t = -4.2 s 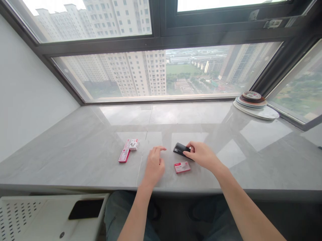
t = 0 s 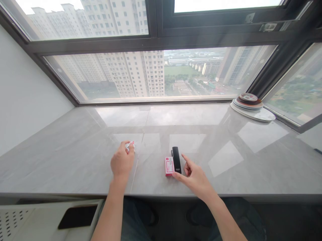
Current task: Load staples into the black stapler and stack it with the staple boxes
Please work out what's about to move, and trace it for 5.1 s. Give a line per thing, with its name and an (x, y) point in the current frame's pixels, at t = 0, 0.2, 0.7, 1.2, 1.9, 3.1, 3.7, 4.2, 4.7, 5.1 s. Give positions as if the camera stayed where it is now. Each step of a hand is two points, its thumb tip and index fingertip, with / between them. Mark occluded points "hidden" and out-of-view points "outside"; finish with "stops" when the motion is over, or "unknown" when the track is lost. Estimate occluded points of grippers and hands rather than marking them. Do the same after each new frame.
black stapler: (176, 160) (176, 161) (176, 161) (200, 155) (231, 148) stops
pink staple box: (169, 175) (169, 175) (170, 176) (196, 168) (224, 160) stops
pink staple box: (169, 172) (169, 172) (170, 173) (196, 166) (224, 157) stops
pink staple box: (169, 165) (169, 165) (169, 166) (195, 159) (224, 153) stops
small white staple box: (130, 147) (135, 146) (169, 153) (190, 147) (217, 142) stops
left hand: (135, 145)/(134, 144) (136, 142)/(136, 144) (167, 149)/(170, 148) (192, 146)/(185, 141) unknown
right hand: (176, 170)/(182, 154) (172, 176)/(177, 154) (173, 177)/(172, 158) (199, 171)/(196, 159) (239, 160)/(238, 144) (179, 166)/(181, 150) (179, 166)/(181, 150) (179, 166)/(181, 150) (179, 166)/(181, 151) (183, 165)/(181, 154)

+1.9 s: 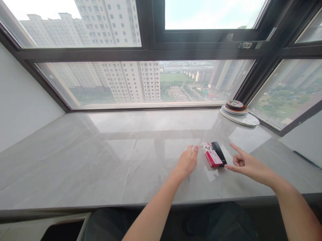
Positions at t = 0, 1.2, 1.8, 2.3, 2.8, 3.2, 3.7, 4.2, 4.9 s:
black stapler: (219, 153) (219, 153) (219, 153) (219, 153) (219, 153) (219, 153) (216, 155) (162, 161) (184, 163)
pink staple box: (214, 157) (214, 157) (214, 157) (214, 157) (214, 157) (214, 157) (214, 157) (152, 165) (137, 151)
small white staple box: (207, 147) (207, 147) (207, 147) (207, 147) (207, 147) (207, 147) (207, 147) (153, 154) (149, 147)
right hand: (225, 165)/(225, 149) (170, 173)/(173, 156) (170, 173)/(172, 156) (170, 173)/(172, 157) (170, 173)/(173, 157) (173, 172)/(172, 161) (218, 152)/(215, 153) (163, 158)/(161, 158) (185, 160)/(183, 163)

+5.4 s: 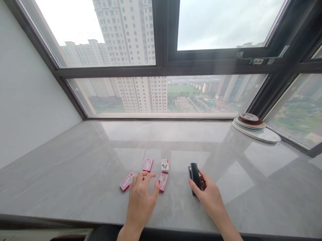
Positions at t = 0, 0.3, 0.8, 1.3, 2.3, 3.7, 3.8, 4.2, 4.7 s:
black stapler: (194, 178) (195, 180) (171, 180) (187, 179) (185, 176) (182, 176) (177, 176) (173, 175) (177, 175)
pink staple box: (163, 182) (161, 182) (171, 201) (174, 196) (172, 194) (172, 194) (172, 194) (172, 197) (135, 187)
left hand: (155, 181)/(155, 175) (163, 182)/(161, 173) (172, 207)/(175, 183) (166, 204)/(170, 194) (165, 204)/(170, 189) (173, 191)/(173, 181) (172, 191)/(173, 181) (177, 205)/(179, 195) (141, 187)/(141, 182)
right hand: (191, 179)/(196, 170) (197, 184)/(196, 175) (167, 179)/(168, 175) (203, 183)/(200, 191) (167, 177)/(167, 178) (192, 172)/(192, 170) (181, 173)/(183, 170) (173, 177)/(175, 175) (178, 177)/(179, 175)

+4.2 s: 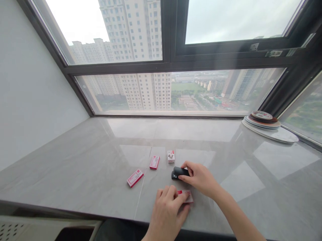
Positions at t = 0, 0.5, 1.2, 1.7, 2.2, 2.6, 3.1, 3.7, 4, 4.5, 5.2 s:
black stapler: (181, 174) (185, 174) (197, 183) (174, 180) (154, 173) (141, 169) stops
pink staple box: (185, 197) (145, 184) hidden hidden hidden hidden hidden (133, 175) stops
pink staple box: (135, 177) hidden hidden hidden hidden hidden hidden (126, 172) stops
small white staple box: (171, 156) (171, 156) (171, 156) (166, 167) (137, 161) stops
left hand: (186, 205)/(189, 195) (149, 184)/(149, 179) (173, 169)/(170, 153) (166, 180)/(169, 169) (137, 171)/(141, 162) (136, 167)/(139, 160) (136, 166)/(140, 157) (131, 169)/(133, 160) (179, 192)/(180, 176) (182, 194)/(181, 175) (182, 193)/(181, 175)
right hand: (182, 176)/(184, 173) (187, 176)/(187, 174) (196, 179)/(194, 172) (173, 181)/(171, 170) unknown

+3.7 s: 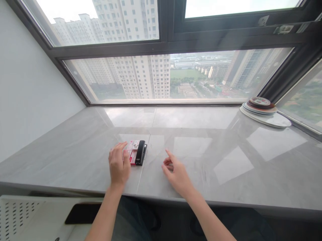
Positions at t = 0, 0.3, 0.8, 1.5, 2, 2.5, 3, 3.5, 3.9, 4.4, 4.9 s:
black stapler: (141, 153) (141, 153) (141, 153) (141, 153) (141, 153) (141, 153) (141, 153) (140, 152) (157, 147) (176, 149) (189, 152)
left hand: (130, 153)/(132, 145) (176, 170)/(177, 158) stops
right hand: (165, 165)/(166, 149) (191, 169)/(191, 154) (188, 170)/(189, 156) unknown

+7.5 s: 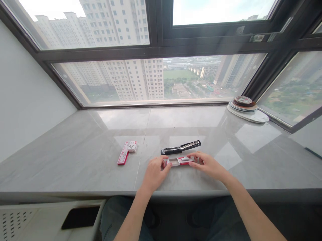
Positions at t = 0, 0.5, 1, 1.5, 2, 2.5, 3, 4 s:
black stapler: (181, 148) (181, 148) (181, 148) (185, 153) (185, 153) (186, 153) (173, 154) (184, 158)
pink staple box: (180, 161) (182, 164) (180, 166) (180, 166) (180, 166) (180, 166) (180, 166) (171, 162)
silver strip of staples: (185, 159) (181, 157) (180, 155) (176, 155) hidden hidden hidden hidden
left hand: (171, 164)/(170, 159) (172, 162)/(174, 163) (166, 155)/(163, 148) (171, 161)/(170, 155) (171, 161)/(170, 156) (171, 160)/(170, 155) (171, 160)/(170, 155) (170, 170)/(173, 153)
right hand: (191, 164)/(189, 159) (186, 169)/(187, 163) (182, 157)/(185, 156) (176, 156)/(175, 155) (176, 157)/(178, 157) (201, 148)/(198, 150) (172, 155)/(175, 152) (185, 155)/(184, 151)

